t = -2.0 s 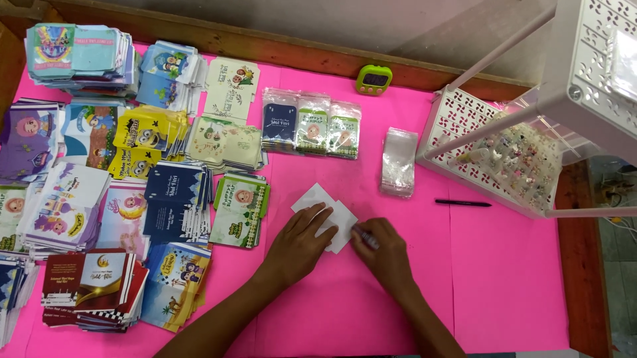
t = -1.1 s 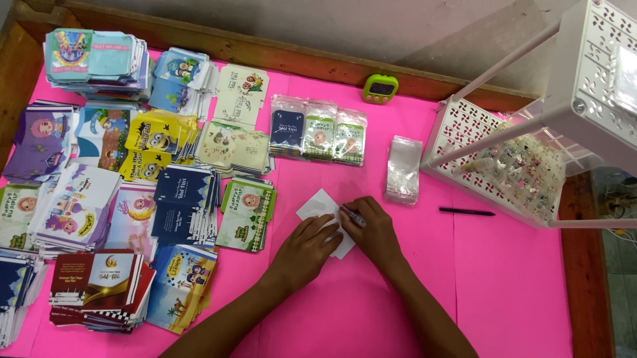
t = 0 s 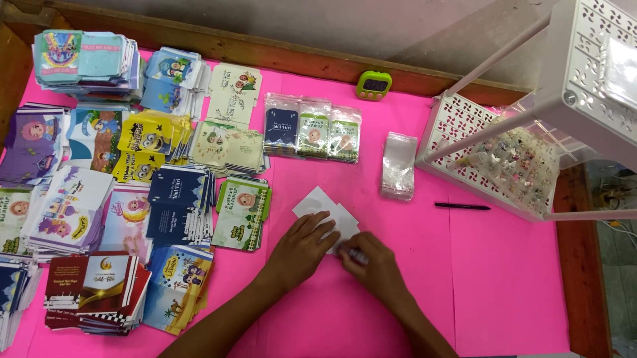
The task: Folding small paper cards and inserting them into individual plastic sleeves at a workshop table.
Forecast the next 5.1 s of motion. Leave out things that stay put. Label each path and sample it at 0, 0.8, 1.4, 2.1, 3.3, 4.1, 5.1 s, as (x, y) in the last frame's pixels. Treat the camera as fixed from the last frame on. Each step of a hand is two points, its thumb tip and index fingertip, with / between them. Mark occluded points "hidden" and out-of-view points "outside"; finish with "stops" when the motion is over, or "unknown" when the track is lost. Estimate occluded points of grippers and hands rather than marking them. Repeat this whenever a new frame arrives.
small glue stick: (355, 256) (349, 213) (346, 209) (359, 250) (365, 242) (348, 212) (356, 252)
right hand: (342, 253)/(346, 248) (335, 209)/(343, 206) (333, 206)/(339, 203) (346, 249)/(349, 240) (352, 239)/(357, 235) (337, 208)/(341, 204) (344, 252)/(346, 245)

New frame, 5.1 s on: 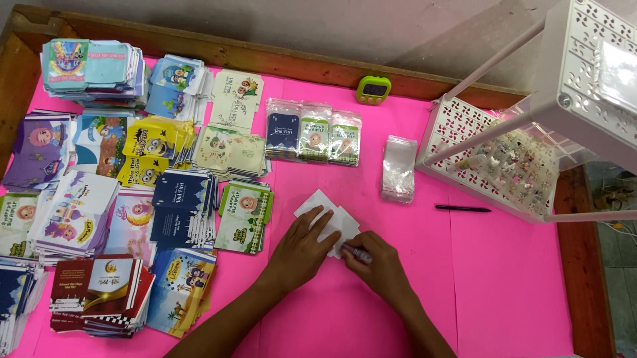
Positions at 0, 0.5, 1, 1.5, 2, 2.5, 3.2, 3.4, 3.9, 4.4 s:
small glue stick: (358, 254) (349, 213) (349, 268) (348, 264) (348, 211) (352, 266) (361, 250) (357, 223) (367, 240) (359, 255)
right hand: (346, 254)/(348, 247) (337, 209)/(342, 205) (334, 267)/(339, 261) (335, 262)/(339, 256) (336, 207)/(343, 204) (341, 263)/(344, 257) (348, 247)/(354, 242) (345, 219)/(351, 216) (356, 236)/(362, 231) (346, 254)/(350, 247)

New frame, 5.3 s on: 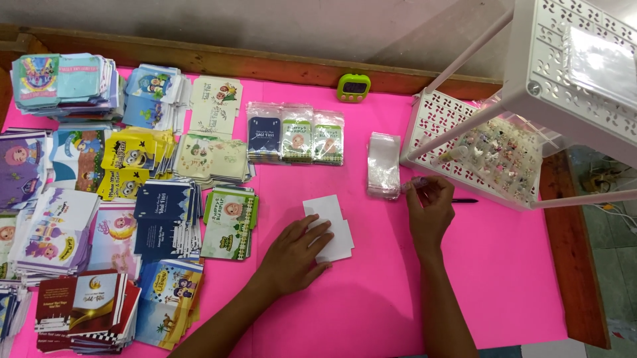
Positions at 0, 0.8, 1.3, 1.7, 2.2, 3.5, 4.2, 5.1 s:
left hand: (330, 263)/(330, 235) (323, 243)/(327, 234) (319, 247)/(328, 240) (320, 248)/(326, 245) (320, 249)/(327, 247) (314, 253)/(327, 248) stops
right hand: (408, 186)/(426, 179) (341, 241)/(347, 239) (339, 237)/(346, 238) (342, 236)/(349, 234) (341, 240)/(348, 234) (341, 241)/(349, 235) (324, 256)/(330, 271) (343, 250)/(351, 267)

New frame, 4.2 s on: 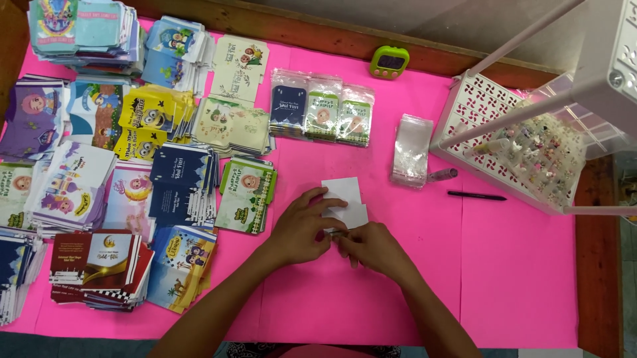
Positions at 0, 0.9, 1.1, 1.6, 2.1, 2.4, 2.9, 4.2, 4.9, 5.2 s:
white and green paper envelope card: (344, 205) (343, 207) (343, 207) (343, 206) (342, 206) (344, 207) (343, 206) (338, 218) stops
left hand: (326, 238)/(343, 230) (324, 238)/(342, 231) (324, 237)/(341, 231) (324, 239)/(342, 229) (322, 237)/(340, 227) (323, 238)/(343, 222) (325, 239)/(343, 208) (353, 223)/(355, 201) stops
right hand: (339, 243)/(344, 258) (360, 238)/(366, 256) (368, 237)/(372, 254) (341, 244)/(345, 258) (351, 238)/(357, 254) (368, 235)/(375, 252) (337, 240)/(345, 257) (364, 219)/(365, 203) (366, 220)/(364, 203) (368, 222)/(363, 208)

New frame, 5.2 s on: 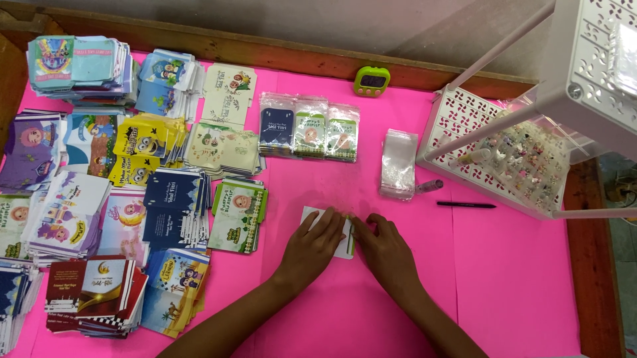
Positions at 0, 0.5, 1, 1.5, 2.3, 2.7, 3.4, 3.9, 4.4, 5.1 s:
white and green paper envelope card: (329, 233) (329, 232) (329, 233) (329, 233) (327, 232) (328, 232) (328, 232) (328, 231) (327, 231) (353, 204)
left hand: (344, 235)/(344, 218) (343, 236)/(343, 220) (336, 236)/(342, 220) (338, 236)/(342, 217) (329, 236)/(337, 225) (340, 234)/(339, 215) (328, 233)/(339, 221) (328, 238)/(337, 222) (322, 232)/(329, 229) (333, 229)/(331, 221)
right hand: (359, 235)/(354, 221) (359, 235)/(355, 221) (365, 243)/(350, 215) (368, 240)/(360, 221) (337, 213)/(350, 230) (354, 216)/(364, 230) (349, 215)/(362, 230) (352, 224)/(358, 215) (350, 230)/(357, 225) (336, 226)/(335, 228)

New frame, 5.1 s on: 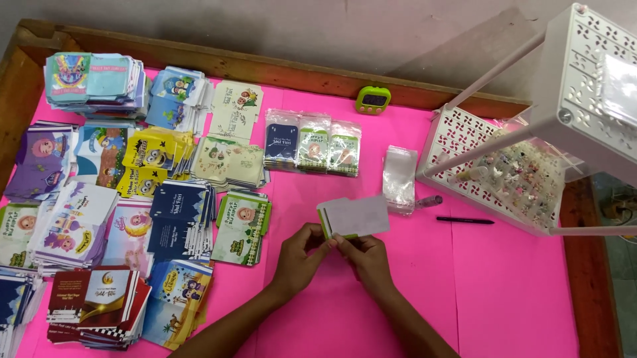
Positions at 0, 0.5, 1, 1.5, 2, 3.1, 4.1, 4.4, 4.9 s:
white and green paper envelope card: (353, 217) (355, 216) (347, 209) (348, 226) (350, 224) (343, 220) (342, 225) (344, 227) (346, 234)
left hand: (334, 242)/(331, 234) (333, 234)/(332, 236) (326, 227)/(326, 227) (337, 241)/(338, 238) (334, 239)/(339, 234) (324, 232)/(331, 229) (323, 231)/(330, 232) (323, 233)/(331, 234) (326, 237)/(331, 238)
right hand: (337, 239)/(335, 241) (350, 229)/(346, 257) (405, 226)/(374, 216) (351, 241)/(348, 225) (341, 235)/(347, 234) (342, 240)/(348, 232) (342, 246)/(348, 237) (343, 244)/(348, 237) (347, 239)/(354, 242)

